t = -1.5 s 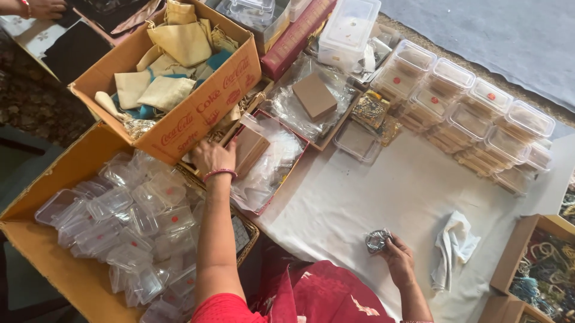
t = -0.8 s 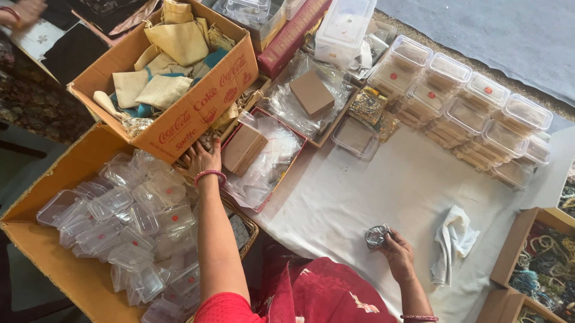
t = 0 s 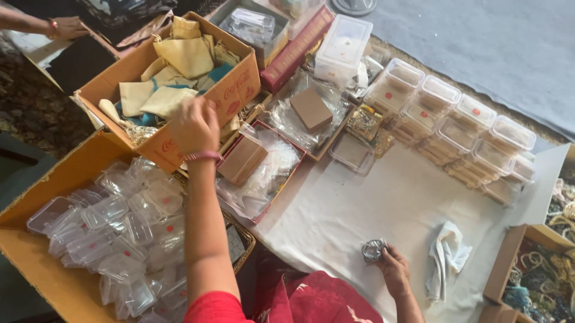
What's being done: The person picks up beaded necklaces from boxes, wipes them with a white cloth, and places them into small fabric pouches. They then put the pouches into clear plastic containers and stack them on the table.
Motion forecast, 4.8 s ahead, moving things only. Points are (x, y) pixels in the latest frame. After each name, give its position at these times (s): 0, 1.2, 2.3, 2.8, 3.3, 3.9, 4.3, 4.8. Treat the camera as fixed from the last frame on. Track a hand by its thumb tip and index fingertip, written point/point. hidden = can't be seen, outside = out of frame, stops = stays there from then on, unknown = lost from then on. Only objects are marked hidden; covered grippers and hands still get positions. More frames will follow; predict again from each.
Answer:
coiled silver-grey bead necklace: (374, 250) (371, 251) (371, 266) (378, 254) hidden hidden hidden hidden
beige fabric pouch: (167, 101) (150, 45) (373, 219) (376, 220) (372, 219) (371, 215) (371, 208) (373, 207)
left hand: (209, 104)/(205, 101) (165, 57)/(160, 71) (360, 238)/(365, 233) (364, 244)/(375, 237) (361, 244)/(374, 233) (356, 240)/(368, 227) (362, 238)/(365, 227) (363, 234)/(367, 222)
right hand: (385, 249)/(378, 241) (383, 250)/(377, 242) (379, 267)/(381, 261) (379, 258)/(384, 256) (374, 248)/(377, 247) (374, 232)/(378, 225) (370, 227)/(372, 220) (373, 224)/(376, 218)

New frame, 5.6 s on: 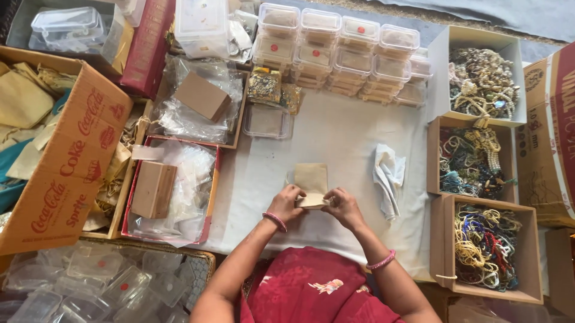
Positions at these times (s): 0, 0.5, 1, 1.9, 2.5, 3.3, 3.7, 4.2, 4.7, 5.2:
beige fabric pouch: (311, 184) (310, 182) (310, 186) (309, 179) (309, 192) (311, 199) (320, 183) stops
left hand: (303, 207)/(303, 194) (298, 198)/(295, 193) (289, 196)/(289, 195) (303, 211)/(310, 202) (306, 194)/(303, 189) (301, 191)/(297, 185) (120, 245)/(104, 255) (196, 270)/(170, 267) (99, 254)/(46, 264) (186, 257)/(172, 253)
right hand: (323, 208)/(327, 198) (320, 205)/(332, 188) (337, 194)/(333, 194) (315, 211)/(314, 193) (314, 194)/(313, 192) (313, 198)/(314, 188) (325, 175)/(322, 176) (326, 172)/(323, 173) stops

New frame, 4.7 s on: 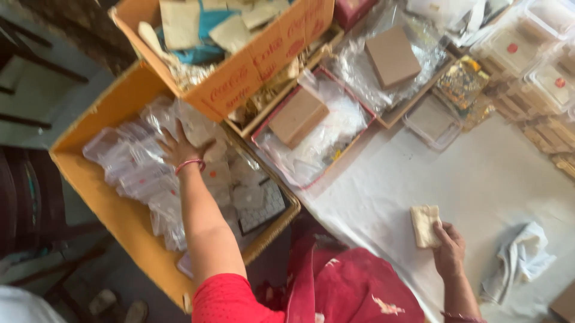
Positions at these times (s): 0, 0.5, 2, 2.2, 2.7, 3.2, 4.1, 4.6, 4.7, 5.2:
beige fabric pouch: (426, 226) (425, 229) (452, 253) (431, 238) (404, 222) (411, 224) (413, 226) hidden hidden hidden
small clear plastic container: hidden hidden (427, 203) (418, 215) (412, 221) (412, 220) (414, 222) (412, 221) (412, 221) (418, 222)
left hand: (215, 145)/(182, 125) (262, 192)/(254, 181) (414, 221)/(431, 223) (408, 237)/(416, 233) (389, 231)/(394, 231) (392, 229)/(410, 227) (384, 225)/(391, 219) (387, 232)/(401, 215) (387, 230)/(403, 211) (403, 224)/(413, 206)
right hand: (439, 225)/(433, 223) (438, 227)/(434, 225) (465, 260)/(461, 255) (439, 248)/(442, 243) (415, 230)/(416, 227) (410, 238)/(408, 233) (410, 232)/(445, 222) (395, 241)/(408, 228) (399, 240)/(415, 227) (423, 236)/(438, 227)

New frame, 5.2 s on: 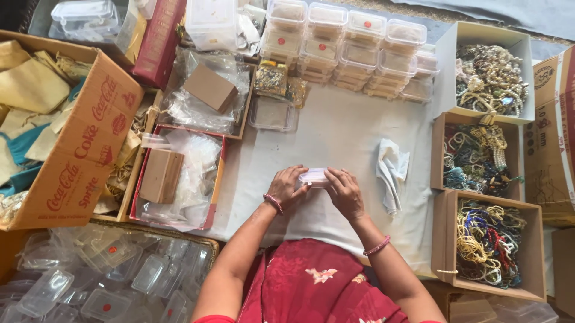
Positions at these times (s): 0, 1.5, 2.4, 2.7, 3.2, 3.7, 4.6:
small clear plastic container: (314, 178) (329, 171) (425, 93) (427, 89) (426, 91) (426, 92) (423, 89)
left hand: (308, 187)/(305, 169) (317, 174)/(311, 147) (323, 163)/(316, 144) stops
right hand: (324, 185)/(326, 171) (333, 184)/(329, 175) (429, 99)/(424, 94) (425, 103)/(426, 90) (418, 102)/(423, 89) (411, 102)/(421, 94) (478, 125)/(480, 124)

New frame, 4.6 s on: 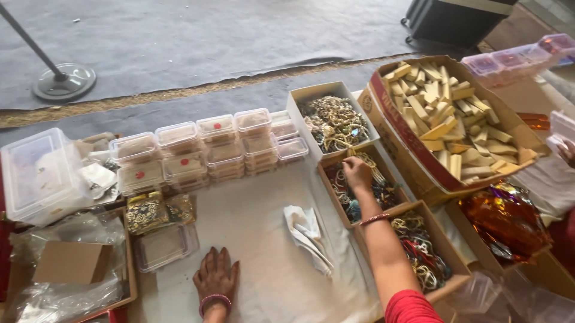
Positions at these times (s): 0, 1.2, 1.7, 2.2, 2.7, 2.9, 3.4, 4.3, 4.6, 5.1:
grey multi-strand bead necklace: hidden (361, 192) (383, 145) (286, 247) (251, 265) (250, 266) (237, 284) (233, 281) (233, 279) (230, 276)
white wiping cloth: (307, 236) (307, 236) (307, 236) (307, 236) (302, 228) (320, 222) (244, 262) (278, 218) outside (238, 254)
left hand: (237, 264)/(222, 248) (229, 278)/(218, 265) (195, 301)/(186, 293) (213, 287)/(213, 279) (213, 308)/(200, 287) (221, 322)/(215, 302) outside outside outside outside
right hand: (344, 161)/(345, 159) (358, 188)/(363, 174) (391, 140)/(388, 136) (318, 195)/(311, 185) (292, 246)/(302, 215) (316, 230)/(319, 222) (261, 262)/(245, 256) (291, 230)/(280, 214) outside (264, 265)/(234, 261)

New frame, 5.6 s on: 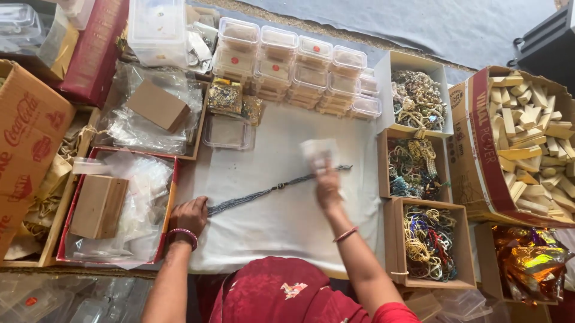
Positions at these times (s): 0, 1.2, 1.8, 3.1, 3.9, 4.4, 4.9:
grey multi-strand bead necklace: (279, 186) (276, 187) (279, 186) (293, 208) (280, 179) (289, 200) (283, 201)
white wiping cloth: (320, 154) (333, 166) (373, 163) (350, 172) stops
left hand: (205, 204)/(205, 199) (204, 203)/(203, 199) (208, 199)/(205, 198) (282, 187)/(291, 204) (262, 166)/(291, 177) (295, 209)/(289, 210) (286, 207)/(285, 195)
right hand: (326, 177)/(311, 156) (326, 183)/(320, 171) (362, 180)/(362, 167) (298, 186)/(295, 189) (282, 194)/(279, 201) (294, 187)/(280, 189) (290, 189)/(282, 190)

